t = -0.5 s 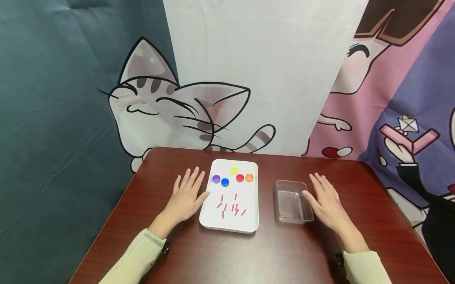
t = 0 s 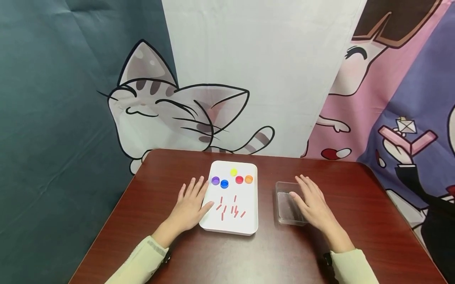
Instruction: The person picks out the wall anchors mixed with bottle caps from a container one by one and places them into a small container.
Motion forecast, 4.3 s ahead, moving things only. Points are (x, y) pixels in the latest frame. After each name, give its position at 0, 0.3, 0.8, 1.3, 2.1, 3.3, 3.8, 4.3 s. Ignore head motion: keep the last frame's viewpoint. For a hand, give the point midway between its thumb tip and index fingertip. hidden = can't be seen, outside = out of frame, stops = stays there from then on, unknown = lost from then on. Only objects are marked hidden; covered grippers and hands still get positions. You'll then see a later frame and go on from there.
right hand: (293, 187) (287, 188) (276, 188) (266, 188) (250, 187) (236, 194) (235, 198) (233, 198)

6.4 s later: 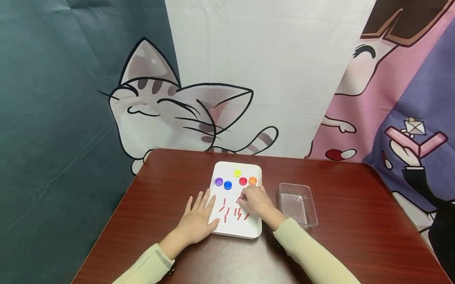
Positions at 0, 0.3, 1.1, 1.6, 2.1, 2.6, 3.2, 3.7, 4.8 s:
small red wall anchor: (240, 198) (239, 198) (239, 198) (240, 195) (250, 191) (262, 193) (275, 193) (288, 193) (302, 196)
right hand: (239, 203) (239, 202) (237, 202) (240, 198) (250, 194) (261, 196) (275, 196) (287, 197) (303, 201)

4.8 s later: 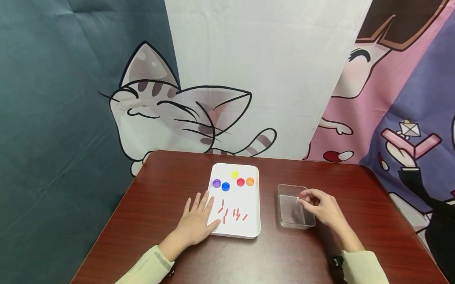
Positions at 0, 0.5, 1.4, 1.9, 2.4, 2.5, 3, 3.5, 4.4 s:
small red wall anchor: (300, 196) (280, 202) stops
right hand: (301, 201) (301, 200) (278, 200) (264, 199) (252, 198) (250, 199) (241, 203) (235, 206) (231, 213)

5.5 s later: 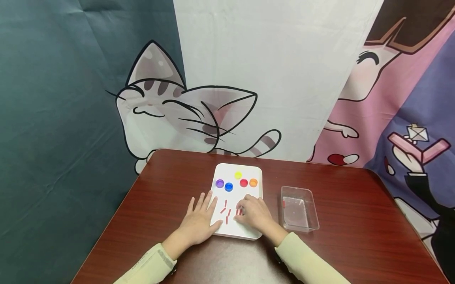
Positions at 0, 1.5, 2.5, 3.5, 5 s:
small red wall anchor: (237, 211) (250, 202) (267, 199) (287, 197) (302, 197)
right hand: (235, 216) (248, 206) (267, 202) (289, 201) (302, 200)

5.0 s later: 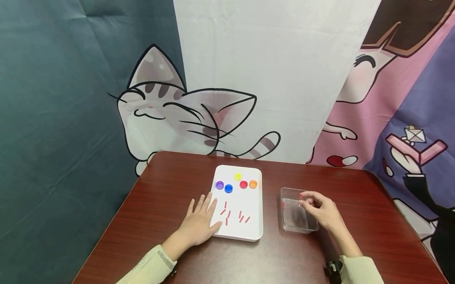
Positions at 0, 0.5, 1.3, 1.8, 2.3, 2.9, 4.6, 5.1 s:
small red wall anchor: (301, 198) (287, 206) stops
right hand: (302, 201) (301, 199) (283, 202) (272, 207) (264, 211) (256, 216) (247, 222) (246, 223)

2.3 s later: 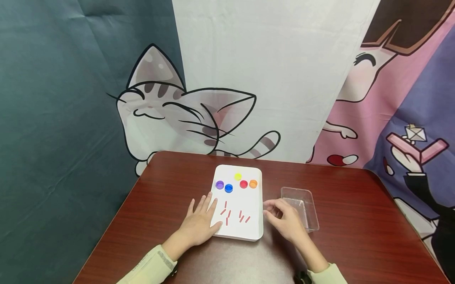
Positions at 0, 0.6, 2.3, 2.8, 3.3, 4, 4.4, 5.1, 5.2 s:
right hand: (264, 211) (257, 216) (247, 222) (246, 223) (246, 223) (248, 223) (248, 222) (251, 219) (251, 218)

